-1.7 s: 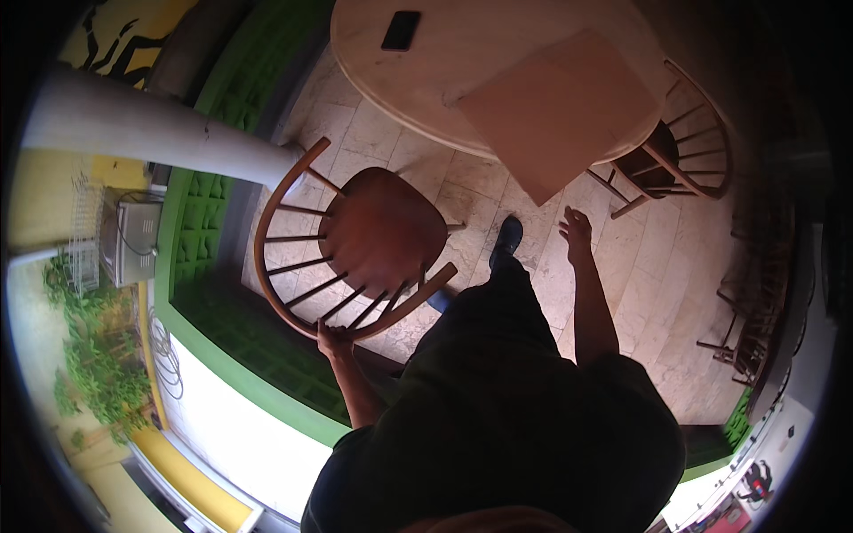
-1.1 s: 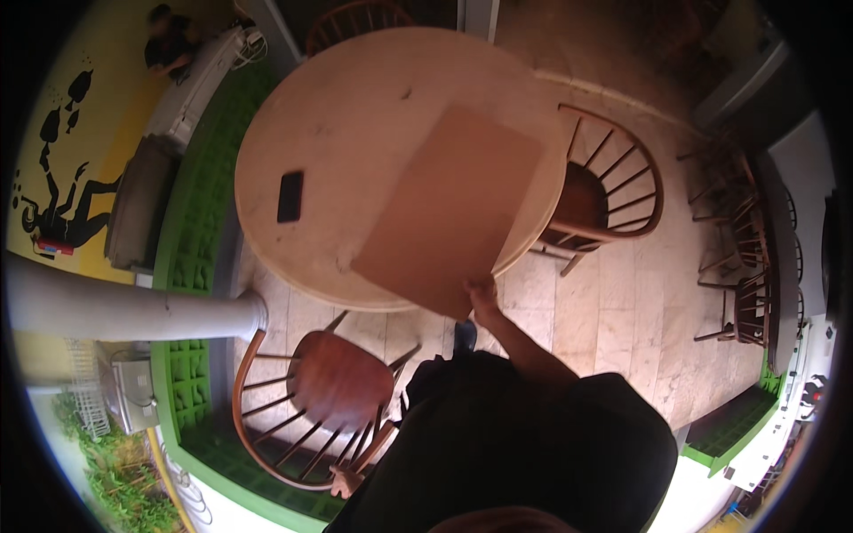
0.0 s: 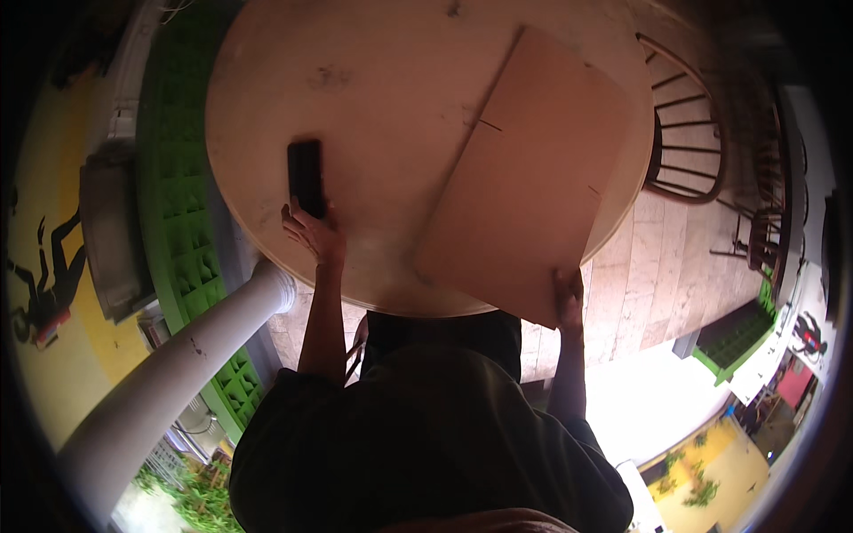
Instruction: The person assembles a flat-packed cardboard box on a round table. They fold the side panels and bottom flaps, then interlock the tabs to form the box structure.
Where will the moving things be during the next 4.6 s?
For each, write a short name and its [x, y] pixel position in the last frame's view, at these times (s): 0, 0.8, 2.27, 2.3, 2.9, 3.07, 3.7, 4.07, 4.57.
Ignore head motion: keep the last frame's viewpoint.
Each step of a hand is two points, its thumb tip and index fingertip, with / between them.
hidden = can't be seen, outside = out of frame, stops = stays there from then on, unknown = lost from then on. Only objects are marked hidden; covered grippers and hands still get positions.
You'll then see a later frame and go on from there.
brown cardboard box blank: [526, 180] [510, 246] [492, 289] [493, 289] [495, 286] stops
black smartphone in red case: [307, 177] [315, 193] stops
left hand: [329, 203]/[293, 197] [441, 252]/[427, 224] [464, 304]/[468, 287] [465, 305]/[468, 288] [465, 303]/[470, 285] [464, 303]/[470, 285] [465, 300]/[471, 284] [465, 301]/[471, 285] [461, 290]/[473, 281]
right hand: [562, 275]/[558, 258] [541, 293]/[561, 280] [508, 322]/[508, 317] [511, 321]/[508, 317] [519, 317]/[511, 312] stops

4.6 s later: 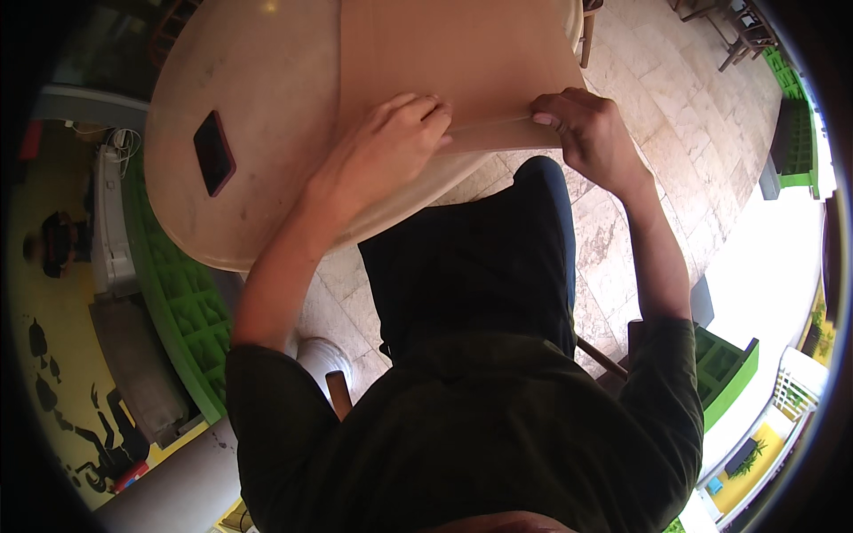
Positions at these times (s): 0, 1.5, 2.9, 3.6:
brown cardboard box blank: [456, 60] [449, 22] outside outside
brown cardboard box blank: [493, 141] [493, 141] [493, 141] [465, 66]
left hand: [430, 127]/[439, 107] [426, 104]/[428, 91] unknown
right hand: [563, 124]/[540, 111] [517, 88]/[520, 77] unknown

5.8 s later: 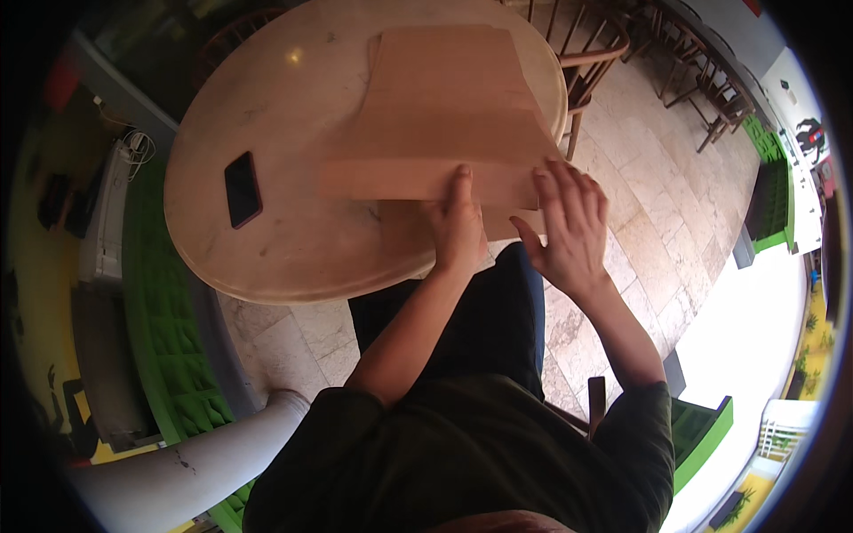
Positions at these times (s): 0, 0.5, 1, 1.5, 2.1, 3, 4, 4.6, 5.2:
brown cardboard box blank: [446, 120] [455, 142] [462, 152] [459, 146] [457, 145] [446, 96] [451, 113] [465, 27] [451, 111]
left hand: [466, 164]/[454, 151] [485, 259]/[473, 234] [426, 237]/[436, 210] [429, 207]/[428, 195] [498, 255]/[488, 200] [463, 255]/[433, 190] [429, 204]/[432, 203] outside [401, 99]/[365, 80]
right hand: [533, 213]/[543, 174] [536, 223]/[519, 197] [523, 235]/[508, 212] [509, 204]/[509, 189] [505, 199]/[512, 166] [523, 140]/[521, 126] [531, 209]/[551, 163] [605, 44]/[604, 28] [503, 59]/[506, 58]

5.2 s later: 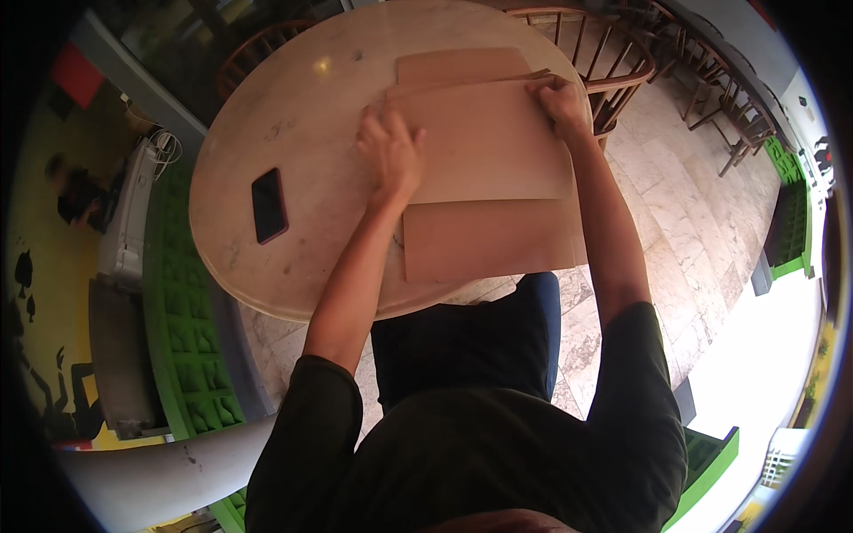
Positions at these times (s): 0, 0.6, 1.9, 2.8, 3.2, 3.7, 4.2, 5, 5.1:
brown cardboard box blank: [477, 140] [464, 156] [424, 32] [460, 0] [455, 135] [452, 149] [453, 150] [455, 158] [457, 159]
black smartphone in red case: [269, 205] [269, 205] [269, 205] [269, 205] [269, 205] [268, 198] [222, 201] stops
left hand: [428, 127]/[393, 106] [463, 174]/[460, 141] outside [371, 13]/outside [418, 124]/[442, 126] [289, 208]/[259, 204] [257, 191]/[231, 186] [237, 220]/[315, 185] [245, 213]/[327, 180]
right hand: [529, 87]/[532, 85] [458, 156]/[466, 135] [567, 82]/[573, 73] outside [511, 229]/[505, 217] [517, 235]/[508, 226] [516, 234]/[506, 220] [514, 239]/[505, 224] [515, 244]/[504, 229]

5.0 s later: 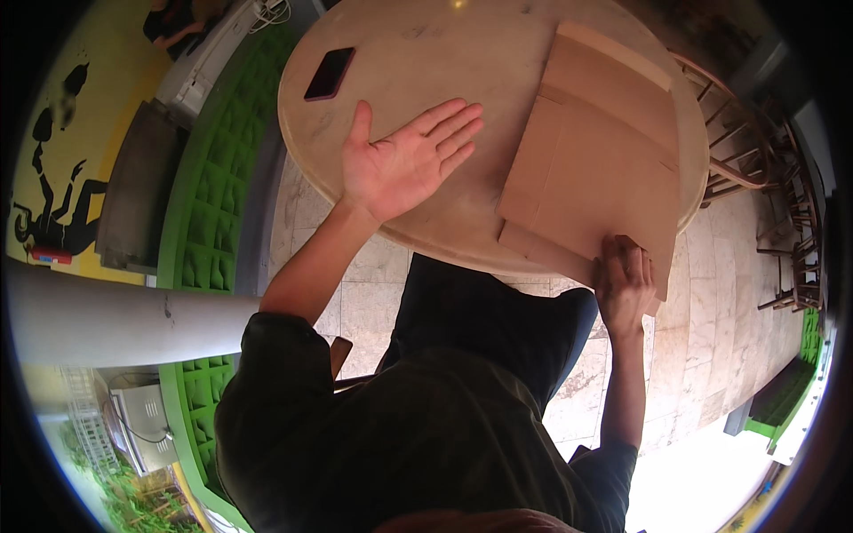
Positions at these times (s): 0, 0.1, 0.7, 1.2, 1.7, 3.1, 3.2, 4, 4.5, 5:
brown cardboard box blank: [596, 157] [597, 159] [608, 170] [603, 167] [609, 168] [769, 148] [767, 161] [637, 159] [630, 153] [609, 151]
left hand: [364, 94]/[464, 104] [379, 91]/[481, 106] [536, 235]/[542, 227] [558, 206]/[571, 187] [579, 283]/[591, 221] [748, 60]/[753, 68] [742, 71]/[748, 82] [555, 123]/[549, 117] [582, 133]/[572, 107] [601, 168]/[606, 139]
right hand: [607, 258]/[608, 241] [605, 263]/[605, 245] [601, 259]/[600, 244] [599, 230]/[625, 200] [602, 185]/[620, 163] [791, 213]/[795, 200] [791, 230]/[796, 214] [717, 200]/[712, 198] [695, 148]/[703, 156] [664, 141]/[684, 135]

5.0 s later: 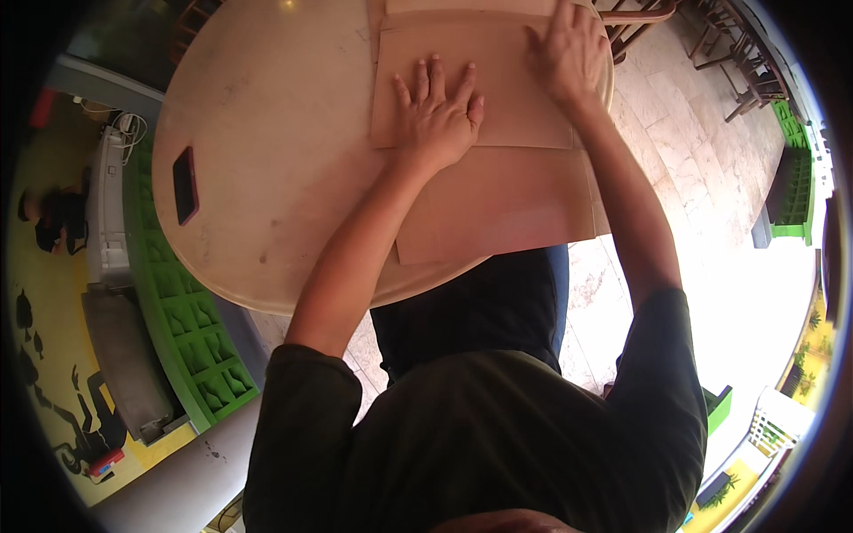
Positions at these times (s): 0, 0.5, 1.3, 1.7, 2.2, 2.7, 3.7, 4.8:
brown cardboard box blank: [477, 77] [479, 72] [484, 32] [627, 71] [519, 148] [504, 146] [414, 106] [417, 117]
left hand: [478, 102]/[468, 66] [470, 102]/[464, 69] [404, 22]/[397, 15] [553, 109]/[567, 107] [504, 159]/[484, 116] [331, 99]/[310, 95] [258, 155]/[233, 142] [581, 131]/[570, 121]
right hand: [534, 30]/[554, 10] [484, 59]/[487, 30] [545, 53]/[555, 39] unknown

